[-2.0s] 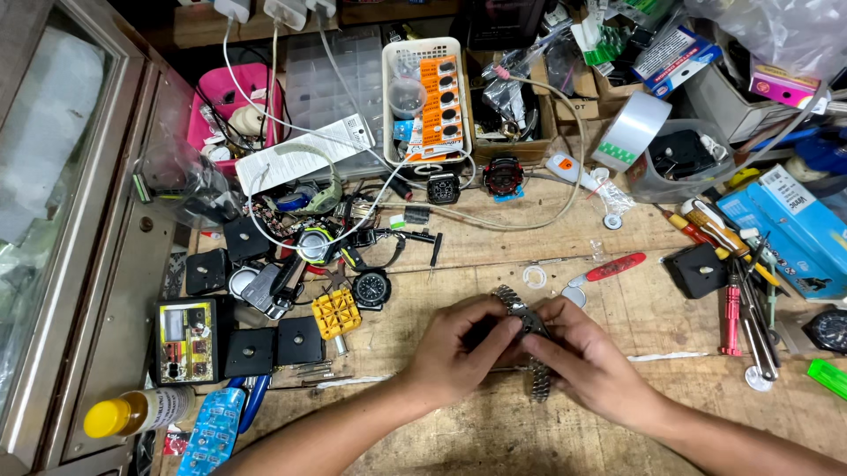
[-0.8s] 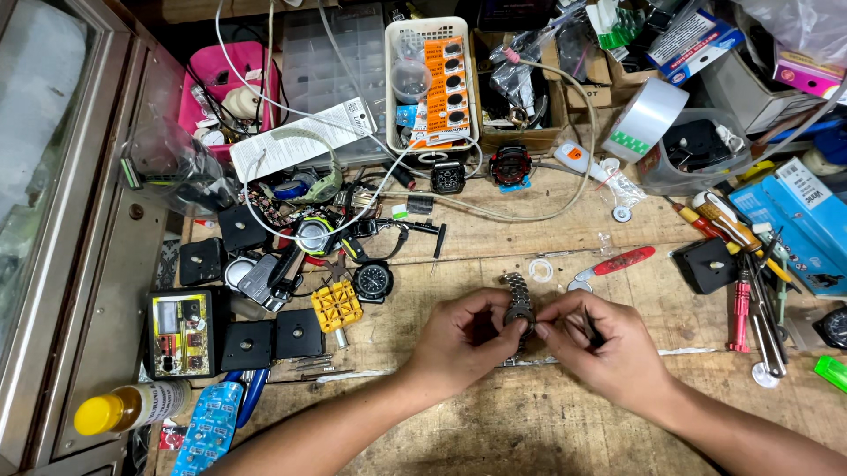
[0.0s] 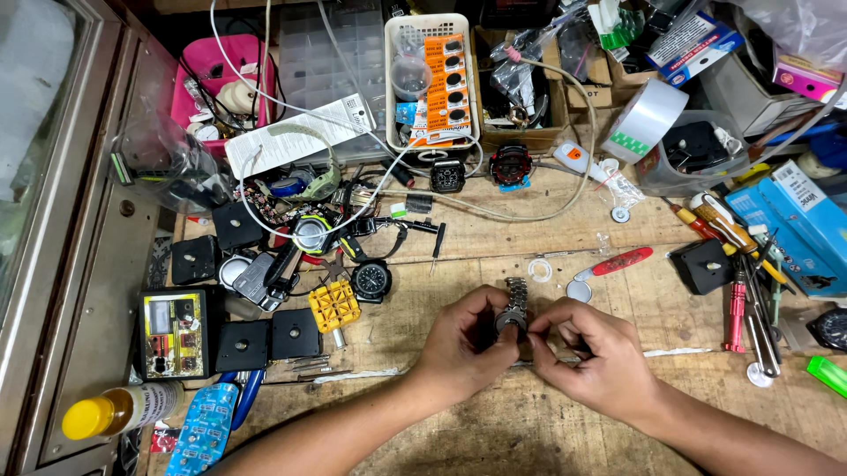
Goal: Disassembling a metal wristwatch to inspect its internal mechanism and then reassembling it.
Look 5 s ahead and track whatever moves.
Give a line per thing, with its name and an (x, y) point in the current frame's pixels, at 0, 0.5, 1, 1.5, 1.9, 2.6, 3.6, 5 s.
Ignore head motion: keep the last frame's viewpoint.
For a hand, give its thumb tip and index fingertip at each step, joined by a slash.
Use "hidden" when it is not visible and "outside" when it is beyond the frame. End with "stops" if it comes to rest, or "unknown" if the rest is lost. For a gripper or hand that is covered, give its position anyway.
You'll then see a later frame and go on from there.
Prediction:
metal tweezers: (572, 348) (568, 348) (563, 348) (560, 344) (557, 342) (556, 338) (546, 344) hidden
left hand: (517, 336)/(517, 328) (518, 341)/(514, 329) (517, 341)/(507, 329) (520, 345)/(505, 331) (517, 339)/(499, 329) (503, 334)/(506, 318) (509, 344)/(509, 326) (516, 341)/(501, 325)

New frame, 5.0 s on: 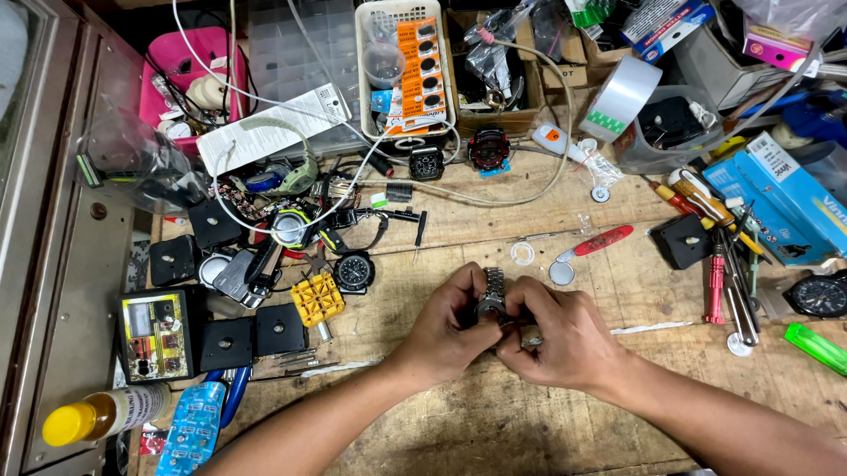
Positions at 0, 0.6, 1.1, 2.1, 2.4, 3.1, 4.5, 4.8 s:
right hand: (515, 335)/(516, 310) (516, 328)/(514, 310) (512, 322)/(512, 310) (506, 327)/(511, 317) (508, 329)/(511, 314) (510, 324)/(510, 312) (510, 316)/(511, 308) (509, 325)/(512, 312)

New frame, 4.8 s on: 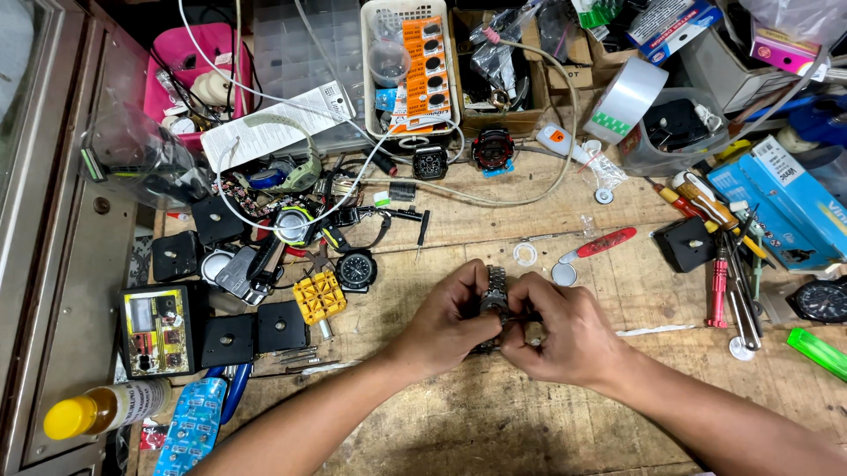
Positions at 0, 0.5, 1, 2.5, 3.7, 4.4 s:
left hand: (491, 325)/(489, 301) (494, 325)/(490, 299) (492, 324)/(488, 303) (500, 308)/(484, 294) (497, 313)/(486, 297) (498, 325)/(489, 302)
right hand: (510, 326)/(514, 313) (514, 325)/(517, 309) (514, 328)/(516, 316) (517, 310)/(515, 298) (511, 309)/(511, 302) (512, 325)/(518, 315)

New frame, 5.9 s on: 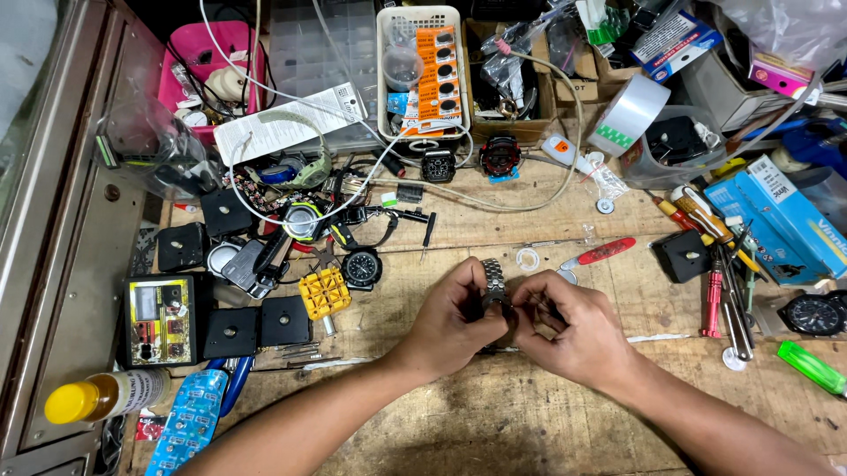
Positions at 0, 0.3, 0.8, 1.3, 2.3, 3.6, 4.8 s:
silver metal-bracelet wristwatch: (496, 303) (496, 304) (502, 310) (502, 312) (515, 300) (512, 313) (514, 317)
metal tweezers: (551, 316) (549, 316) hidden hidden (550, 301) (550, 323) (547, 333)
left hand: (495, 317)/(485, 301) (493, 318)/(484, 304) (505, 324)/(495, 308) (502, 326)/(493, 309) (506, 298)/(510, 300) (470, 310)/(466, 297) (487, 291)/(492, 271)
right hand: (520, 319)/(517, 301) (518, 318)/(516, 302) (514, 328)/(519, 313) (515, 329)/(523, 317) (522, 312)/(516, 298) (516, 322)/(515, 297) (517, 346)/(538, 324)

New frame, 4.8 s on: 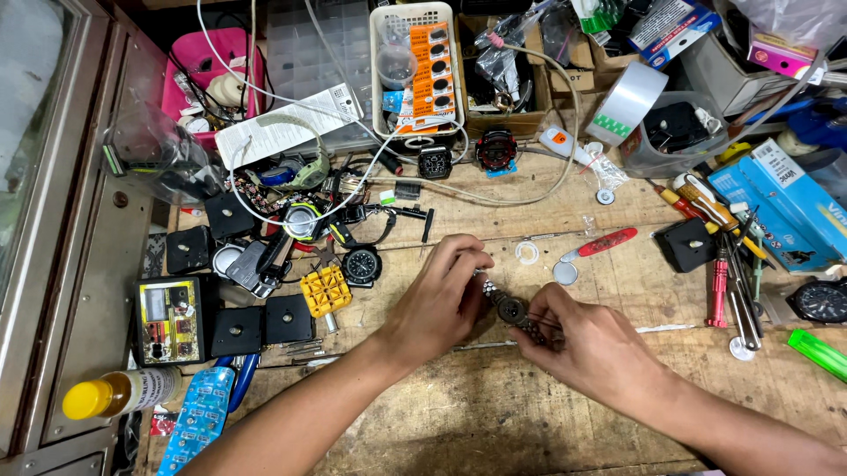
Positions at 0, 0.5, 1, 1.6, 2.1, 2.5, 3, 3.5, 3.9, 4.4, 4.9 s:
silver metal-bracelet wristwatch: (510, 309) (504, 321) (504, 325) (504, 325) (504, 325) (504, 325) (504, 325) (504, 325) (489, 321) (476, 318) (476, 318)
metal tweezers: (545, 325) (537, 343) (551, 320) (569, 292) (526, 302) (499, 279) (502, 282) (488, 260) (489, 257) (489, 257) (495, 282)
left hand: (483, 284)/(489, 265) (504, 307)/(500, 289) (510, 313)/(530, 288) (506, 305)/(512, 292) (517, 318)/(525, 315) (506, 302)/(503, 296) (512, 302)/(506, 303) (499, 284)/(492, 290) (498, 282)/(492, 290) (489, 287)/(487, 294) (485, 302)/(485, 306)
right hand: (516, 339)/(537, 316) (511, 345)/(502, 335) (538, 303)/(516, 289) (550, 309)/(556, 279) (535, 311)/(533, 296) (518, 317)/(509, 308) (520, 314)/(521, 310) (526, 345)/(525, 336) (509, 332)/(513, 313) (502, 326)/(507, 316) (495, 327)/(500, 323)

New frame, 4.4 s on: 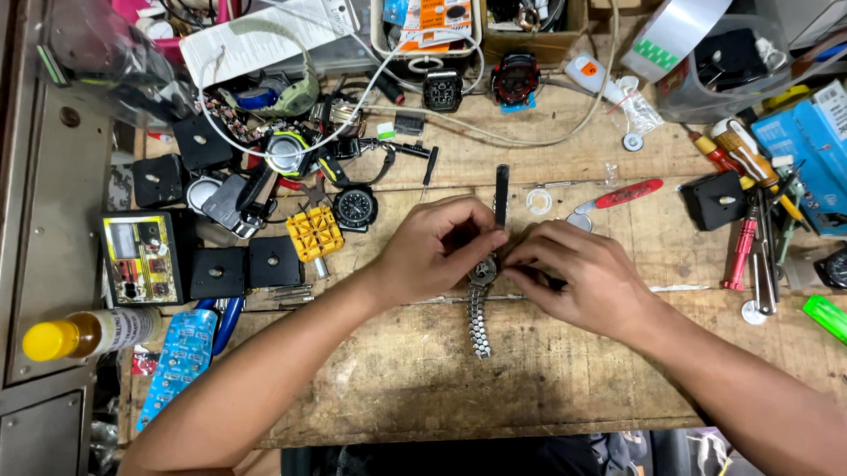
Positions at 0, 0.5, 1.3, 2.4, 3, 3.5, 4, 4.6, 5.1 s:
metal tweezers: (500, 201) (504, 229) (502, 230) (506, 241) (503, 236) (501, 234) (502, 237) (476, 188) (463, 170)
left hand: (498, 236)/(495, 243) (491, 252)/(491, 256) (487, 252)/(492, 259) (487, 258)/(492, 262) (487, 257)/(491, 261) (488, 257)/(490, 261) (490, 258)/(493, 264) (481, 232)/(475, 237) (451, 199)/(441, 202)
right hand: (507, 278)/(513, 268) (499, 279)/(505, 274) (497, 278)/(506, 273) (493, 276)/(509, 285) (494, 278)/(502, 283) (497, 278)/(504, 286) (506, 283)/(512, 285) (538, 270)/(540, 256) (501, 273)/(472, 262)

